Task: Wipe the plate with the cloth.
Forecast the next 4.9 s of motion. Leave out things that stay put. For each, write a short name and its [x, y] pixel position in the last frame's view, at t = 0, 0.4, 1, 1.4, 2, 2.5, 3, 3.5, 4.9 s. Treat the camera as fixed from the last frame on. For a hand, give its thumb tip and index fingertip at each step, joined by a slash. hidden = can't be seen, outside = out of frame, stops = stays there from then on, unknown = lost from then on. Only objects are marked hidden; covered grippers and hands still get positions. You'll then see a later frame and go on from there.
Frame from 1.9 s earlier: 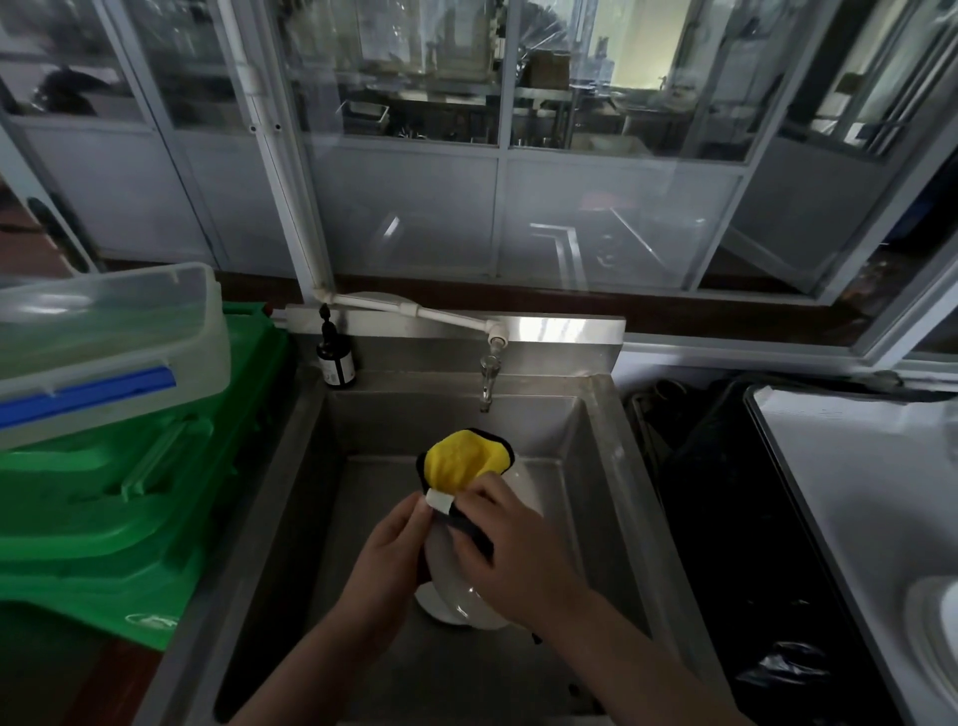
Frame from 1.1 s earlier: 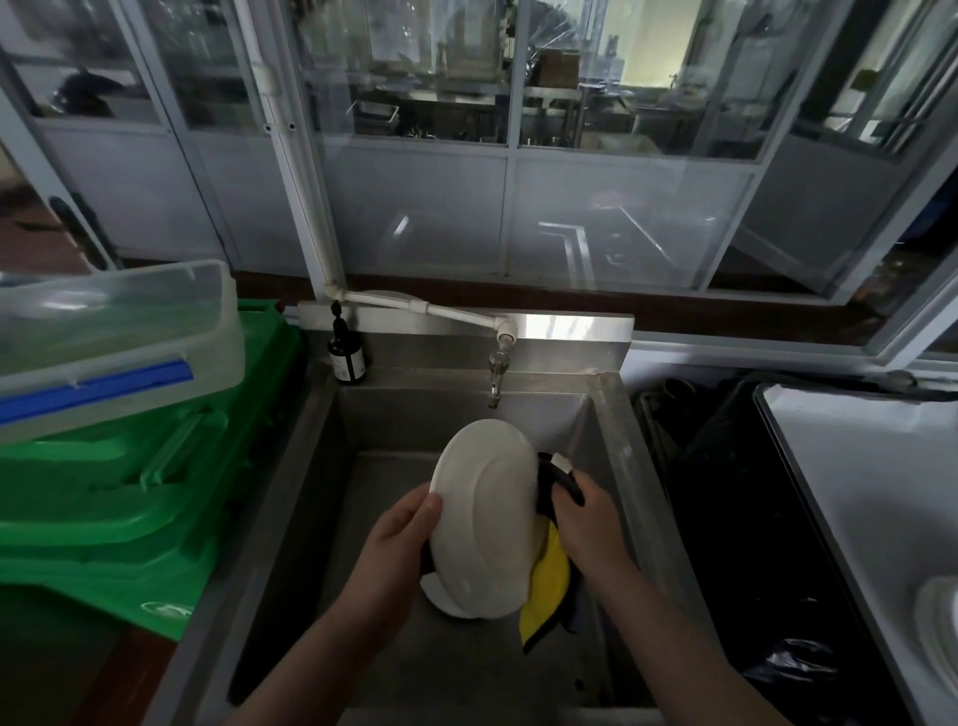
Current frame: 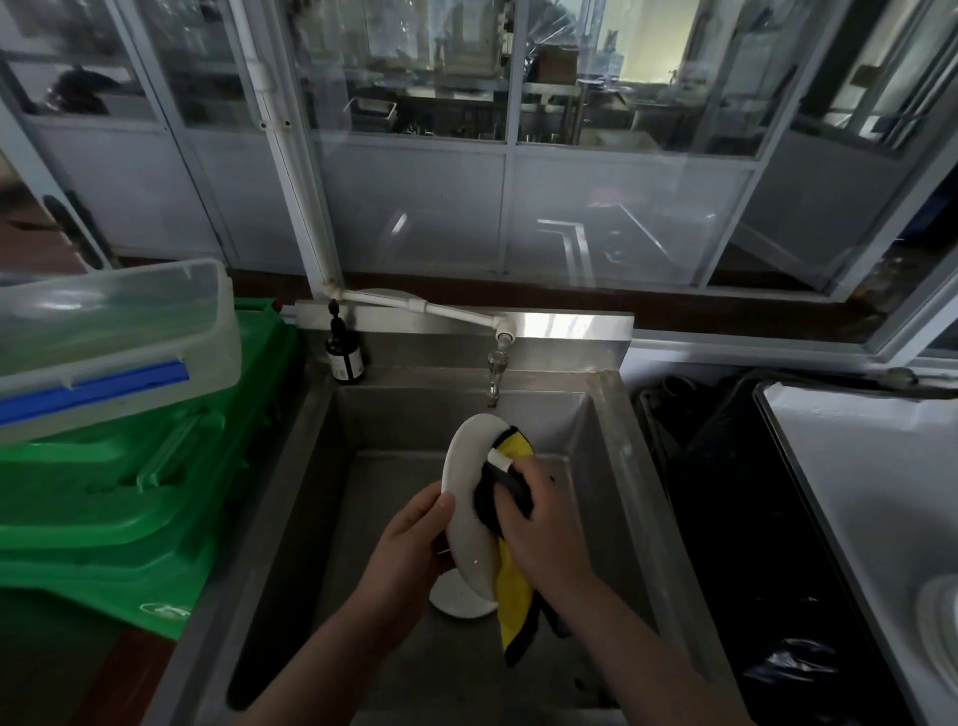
white round plate: [477, 509] [458, 485] [474, 496] [480, 496] [491, 485] [490, 466] [480, 468] [475, 469] [485, 491]
yellow and black cloth: [513, 539] [471, 480] [519, 520] [543, 539] [555, 561] [543, 529] [512, 524] [490, 485] [572, 555]
left hand: [449, 496]/[472, 484] [435, 491]/[465, 484] [429, 485]/[462, 481] [427, 482]/[456, 477] [428, 471]/[456, 462] [431, 459]/[460, 448] [434, 463]/[465, 455] [429, 469]/[464, 467] [413, 482]/[439, 471]
right hand: [495, 483]/[495, 478] [450, 515]/[451, 508] [497, 487]/[500, 489] [535, 476]/[537, 470] [575, 483]/[572, 485] [547, 470]/[552, 464] [491, 491]/[493, 487] [459, 530]/[465, 518] [564, 498]/[574, 503]

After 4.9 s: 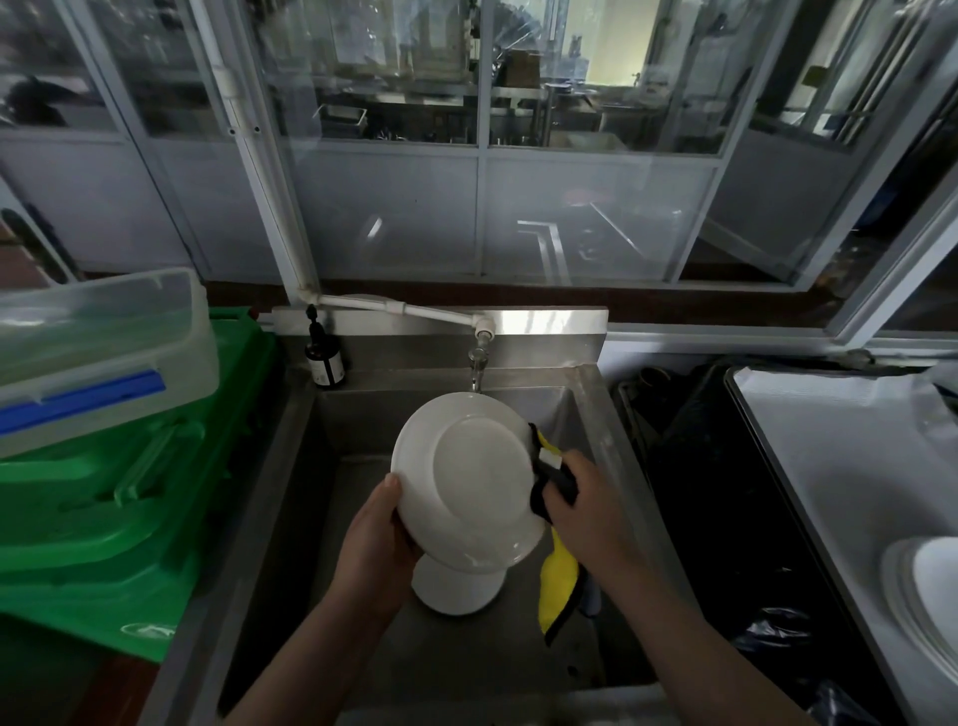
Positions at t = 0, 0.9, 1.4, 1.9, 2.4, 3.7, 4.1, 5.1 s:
white round plate: [470, 482] [445, 480] [455, 481] [468, 484] [449, 468] [519, 496] [555, 519] [581, 527]
yellow and black cloth: [557, 539] [495, 523] [527, 505] [543, 553] [498, 588] [626, 561] [654, 577] [621, 576]
left hand: [399, 477]/[424, 464] [385, 481]/[408, 471] [393, 483]/[416, 472] [398, 489]/[420, 476] [390, 489]/[407, 469] [443, 476]/[472, 473] [469, 487]/[501, 486] [503, 491]/[530, 488]
right hand: [547, 485]/[557, 489] [469, 544]/[485, 549] [516, 542]/[514, 521] [564, 498]/[566, 489] [522, 518]/[529, 513] [649, 502]/[652, 495] [700, 532]/[704, 519] [648, 470]/[616, 490]

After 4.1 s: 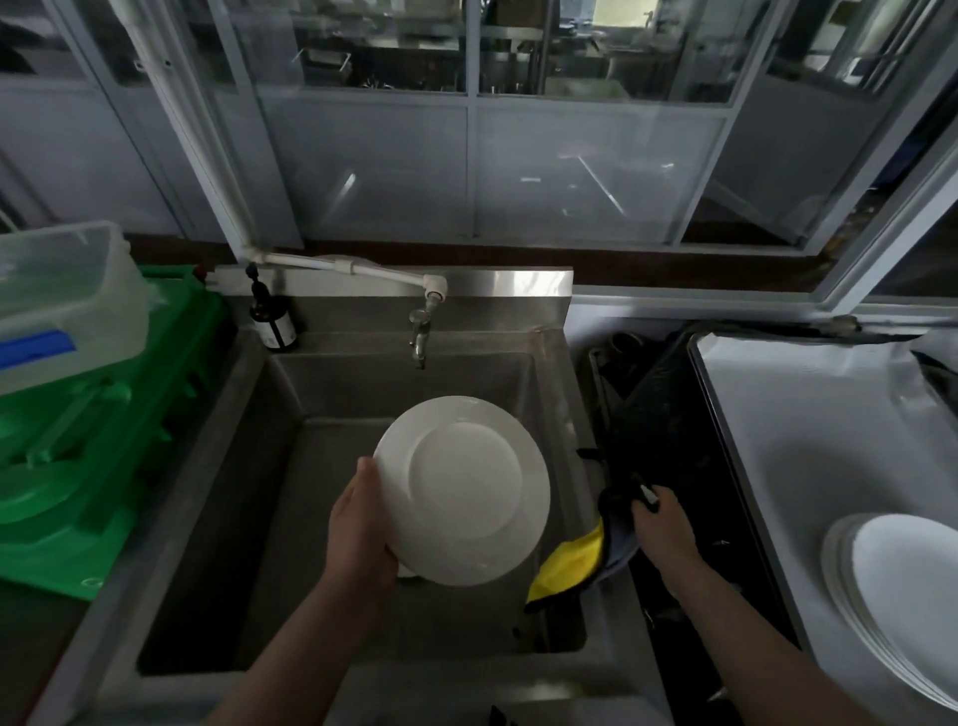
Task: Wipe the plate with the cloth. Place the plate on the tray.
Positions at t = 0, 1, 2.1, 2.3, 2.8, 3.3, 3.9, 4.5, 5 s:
white round plate: [461, 489] [494, 498] [518, 517] [521, 529] [597, 588] [780, 630] outside outside outside
yellow and black cloth: [594, 546] [570, 549] stops
left hand: [369, 455]/[407, 455] [402, 461]/[438, 457] [417, 449]/[469, 462] [440, 457]/[476, 474] [537, 510]/[561, 520] [710, 544]/[702, 519] [877, 558]/[868, 558] [913, 542]/[851, 529] [898, 553]/[854, 516]
right hand: [635, 503]/[644, 490] [573, 440]/[545, 460] [605, 457]/[589, 445] [614, 487]/[594, 476] [707, 556]/[707, 535] [893, 616]/[885, 596] outside outside outside

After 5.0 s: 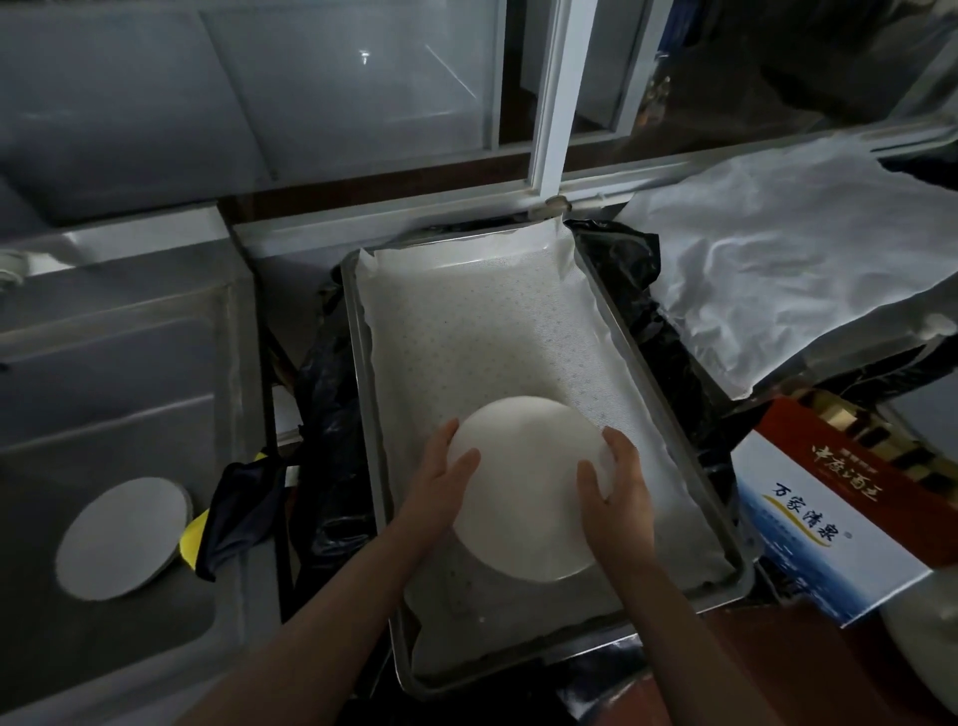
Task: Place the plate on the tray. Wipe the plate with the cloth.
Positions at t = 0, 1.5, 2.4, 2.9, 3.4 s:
white round plate: [123, 537] [123, 537] [127, 537] [132, 540] [138, 573]
left hand: [472, 444]/[456, 415] outside [54, 573]/[66, 559] [56, 567]/[66, 557] [56, 594]/[58, 593]
right hand: [582, 463]/[603, 432] [71, 593]/[86, 556] [167, 535]/[183, 518] [174, 517]/[178, 512] [188, 545]/[189, 542]

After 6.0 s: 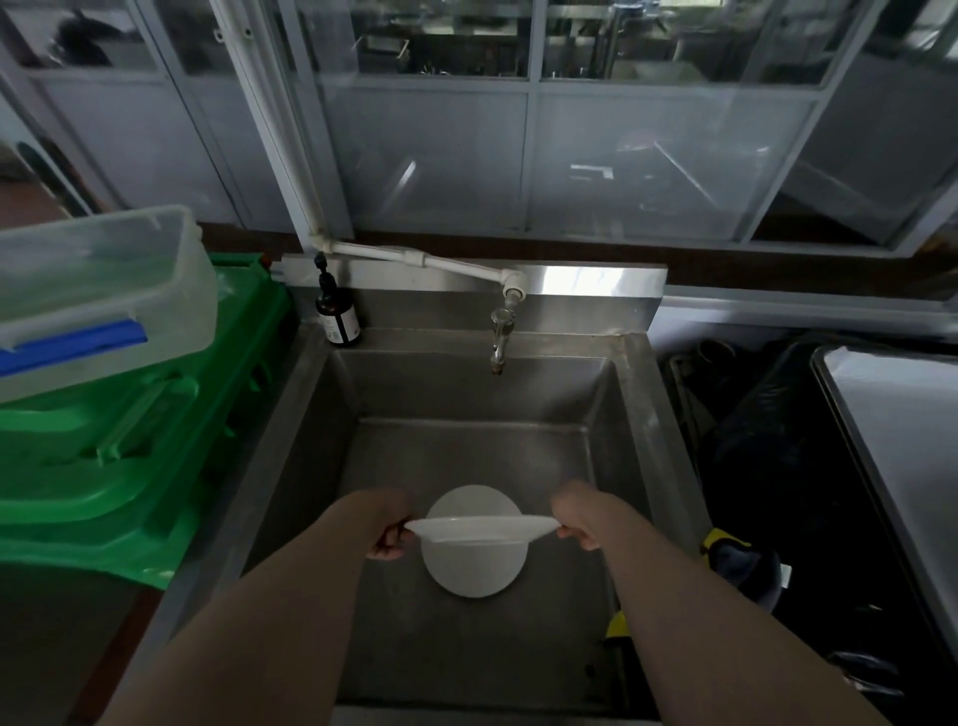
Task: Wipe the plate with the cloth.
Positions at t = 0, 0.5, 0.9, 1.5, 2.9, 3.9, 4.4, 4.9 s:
yellow and black cloth: [729, 576] [729, 576] [729, 576] [729, 576] [610, 546] [610, 548] [598, 501] [510, 470]
white round plate: [482, 528] [509, 518] [517, 514] [501, 538] [476, 546] [520, 528] [527, 503] [518, 504]
left hand: [401, 522]/[411, 533] [426, 511]/[443, 513] [471, 512]/[464, 475] [456, 578]/[448, 506] [430, 582]/[423, 530] [449, 557]/[462, 489] [475, 535]/[484, 473] [466, 507]/[480, 446]
right hand: [564, 508]/[557, 512] [589, 519]/[581, 513] [598, 521]/[583, 505] [631, 555]/[617, 535] [636, 561]/[620, 506] [597, 496]/[593, 510] [601, 402]/[602, 423] [494, 415]/[494, 396]

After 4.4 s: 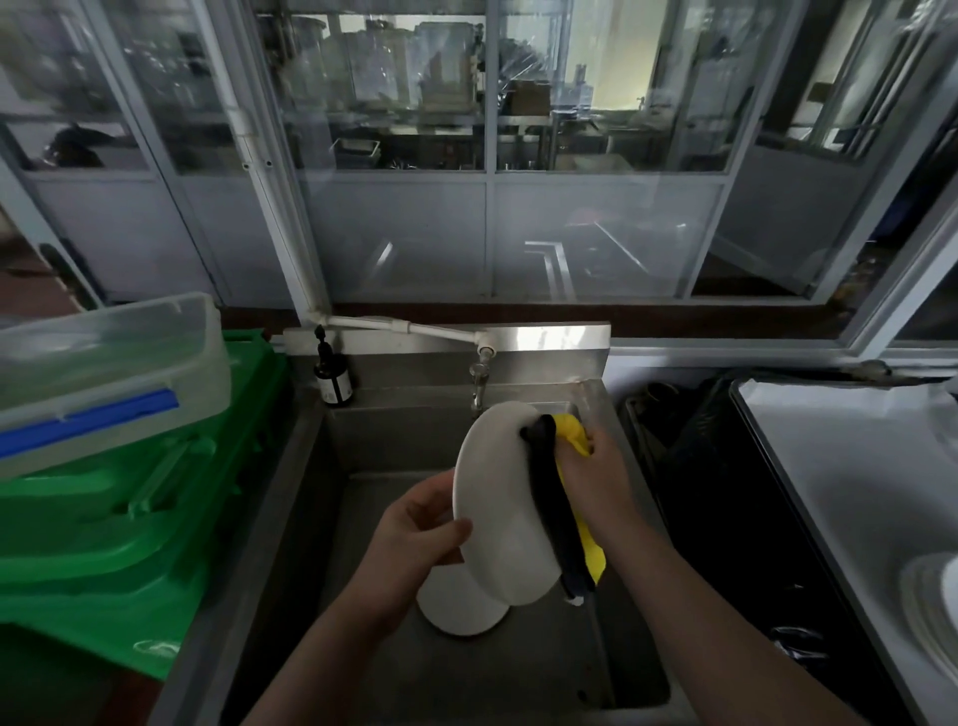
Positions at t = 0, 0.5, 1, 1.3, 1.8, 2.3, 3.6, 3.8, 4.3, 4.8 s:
yellow and black cloth: [563, 501] [494, 470] [536, 477] [562, 504] [563, 569] [541, 482] [551, 511] [562, 520] [571, 555] [548, 544]
white round plate: [509, 503] [502, 500] [502, 508] [494, 496] [492, 489] [500, 489] [509, 495] [507, 491] [507, 504] [511, 506]
left hand: [471, 532]/[475, 483] [464, 504]/[471, 461] [467, 523]/[470, 469] [460, 520]/[454, 461] [452, 518]/[455, 460] [462, 506]/[467, 454] [469, 515]/[474, 461] [467, 512]/[467, 459] [476, 530]/[472, 472] [487, 534]/[481, 476]
right hand: [559, 426]/[562, 443] [480, 436]/[479, 422] [522, 411]/[527, 417] [556, 435]/[561, 447] [547, 484]/[557, 492] [533, 416]/[535, 424] [531, 444]/[530, 437] [544, 454]/[545, 457] [548, 491]/[557, 508] [531, 480]/[541, 492]

